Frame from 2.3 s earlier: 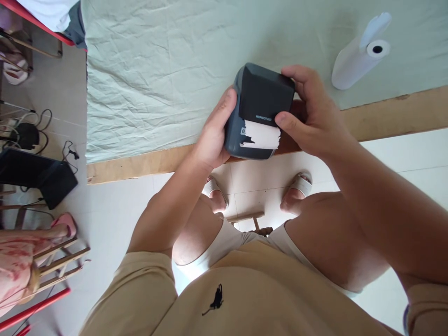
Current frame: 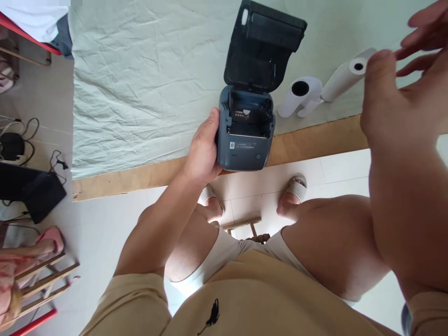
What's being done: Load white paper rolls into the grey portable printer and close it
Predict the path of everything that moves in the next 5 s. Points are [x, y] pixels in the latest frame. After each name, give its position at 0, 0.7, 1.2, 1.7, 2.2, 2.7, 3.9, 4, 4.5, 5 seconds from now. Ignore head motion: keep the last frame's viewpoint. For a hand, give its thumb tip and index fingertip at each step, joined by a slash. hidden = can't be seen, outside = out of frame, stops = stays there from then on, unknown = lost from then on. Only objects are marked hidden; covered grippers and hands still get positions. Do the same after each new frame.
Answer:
thick white paper roll with narrow core: [343, 79] [344, 83] [346, 87] [355, 61] [239, 124] [245, 135] [244, 149] [245, 123] [251, 128] [380, 69]
left hand: [212, 98]/[238, 115] [208, 102]/[238, 112] [211, 99]/[238, 112] [210, 92]/[249, 108] [234, 101]/[242, 121] [248, 131]/[238, 109] [207, 95]/[233, 113] [208, 94]/[237, 111] [217, 86]/[244, 119] [216, 82]/[246, 108]
right hand: [354, 87]/[376, 40] [327, 110]/[335, 64] [330, 112]/[341, 59] [318, 95]/[347, 15] [267, 126]/[262, 129] [293, 102]/[302, 47] [253, 149]/[286, 128] [281, 105]/[309, 112] [261, 134]/[257, 112] [329, 89]/[362, 73]

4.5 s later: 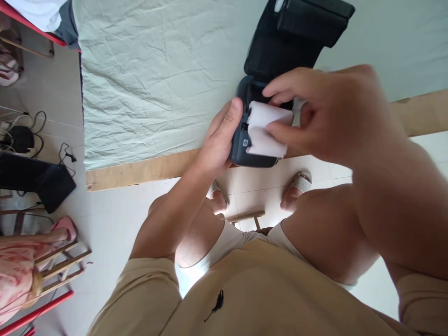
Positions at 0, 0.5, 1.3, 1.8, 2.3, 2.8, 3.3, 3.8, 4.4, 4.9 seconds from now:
grey portable printer: [258, 119] [260, 116] [260, 116] [260, 118] [260, 110] [262, 114] stops
thin white paper roll with wide core: [313, 83] [313, 83] [315, 90] [278, 92] [261, 119] [266, 143] [260, 143] [260, 140] [264, 108] [401, 40]
thick white paper roll with narrow core: [270, 118] [404, 56] [380, 59] stops
left hand: [235, 74]/[258, 109] [233, 70]/[259, 98] [225, 80]/[259, 99] [249, 98]/[257, 102] [257, 104]/[251, 97] [264, 125]/[250, 99] [255, 100]/[255, 100] [222, 91]/[249, 104] [225, 85]/[249, 112] [225, 88]/[252, 109]
right hand: [274, 125]/[273, 102] [345, 79]/[383, 61] [302, 108]/[319, 55] [277, 103]/[277, 96] [271, 145]/[272, 141] [303, 101]/[307, 52] [269, 123]/[273, 75] [275, 132]/[290, 78] [276, 100]/[278, 100] [428, 32]/[343, 39]

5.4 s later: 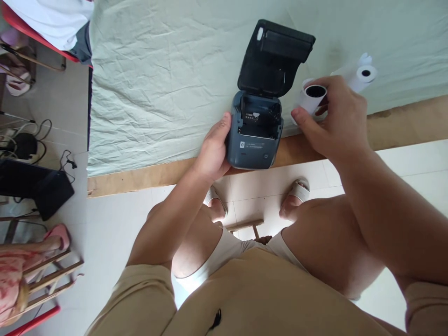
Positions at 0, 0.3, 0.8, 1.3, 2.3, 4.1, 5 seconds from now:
thin white paper roll with wide core: [311, 98] [303, 105] stops
thick white paper roll with narrow core: [359, 78] [359, 78] [354, 80] [346, 93] [312, 96] [258, 152] [258, 125]
left hand: [228, 110]/[245, 120] [231, 111]/[248, 120] [220, 108]/[251, 115] [220, 108]/[250, 114] [243, 113]/[252, 121] [245, 115]/[249, 117] [229, 118]/[246, 116]
right hand: [289, 115]/[301, 95] [290, 120]/[291, 95] [328, 108]/[356, 68] [329, 115]/[338, 76] [277, 120]/[293, 83] [258, 133]/[293, 145] [283, 110]/[312, 120]

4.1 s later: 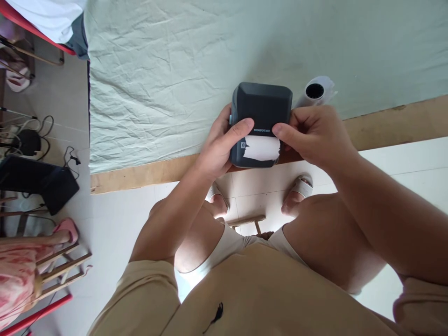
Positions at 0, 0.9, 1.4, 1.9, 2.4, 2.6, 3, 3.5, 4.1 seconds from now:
thin white paper roll with wide core: [312, 94] [312, 94] [312, 94] [312, 94] [308, 95] [315, 95] [271, 112] [266, 115] [263, 128]
thick white paper roll with narrow core: [262, 148] [262, 120] [265, 120] [399, 67] [378, 74] stops
left hand: [249, 109]/[253, 111] [232, 112]/[249, 110] [225, 90]/[261, 110] [225, 94]/[257, 106] [220, 93]/[258, 106] [225, 98]/[253, 108] [249, 105]/[255, 114] [250, 108]/[258, 112] [262, 119]/[252, 110]
right hand: [262, 128]/[298, 141] [291, 104]/[321, 114] [267, 127]/[261, 110] [309, 102]/[319, 67] [290, 117]/[297, 76] [291, 112]/[313, 71] [263, 121]/[256, 102] [277, 109]/[266, 117] [289, 118]/[321, 47]

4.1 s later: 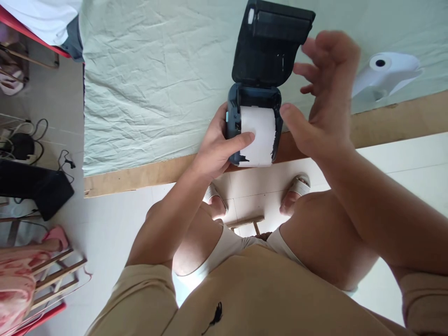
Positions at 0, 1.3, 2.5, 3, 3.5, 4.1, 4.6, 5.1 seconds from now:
thin white paper roll with wide core: [258, 126] [252, 149] [336, 68] [325, 93] [310, 100] [306, 99] stops
thick white paper roll with narrow core: [370, 73] [370, 73] [370, 73] [370, 73] [370, 73] [368, 74] [353, 83] [382, 48]
left hand: [257, 117]/[248, 108] [221, 104]/[250, 103] [227, 96]/[256, 107] [228, 103]/[256, 106] [227, 104]/[257, 107] [229, 101]/[257, 107] [229, 101]/[256, 109] [235, 101]/[254, 111]
right hand: [284, 116]/[313, 45] [263, 141]/[272, 83] [330, 72]/[314, 64] [292, 109]/[313, 86] [297, 118]/[298, 87] [331, 95]/[381, 40] [322, 111]/[340, 69] [336, 101]/[379, 38]

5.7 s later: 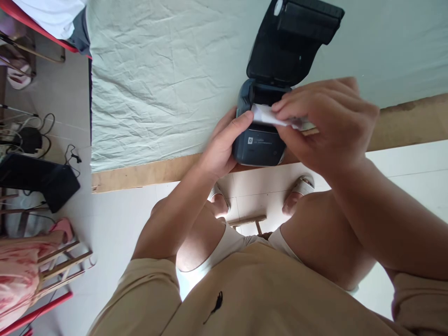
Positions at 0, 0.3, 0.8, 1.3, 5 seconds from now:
grey portable printer: [262, 123] [264, 116] [263, 116] [270, 109] [265, 113]
thick white paper roll with narrow core: [270, 115] [266, 122] [266, 127] [268, 130] [264, 134]
left hand: [248, 102]/[261, 112] [261, 113]/[254, 111] [262, 116]/[254, 108] [266, 129]/[253, 109] [226, 95]/[250, 118]
right hand: [281, 117]/[277, 127] [261, 153]/[267, 155] [261, 152]/[272, 133] [308, 123]/[311, 118] [298, 101]/[322, 122]

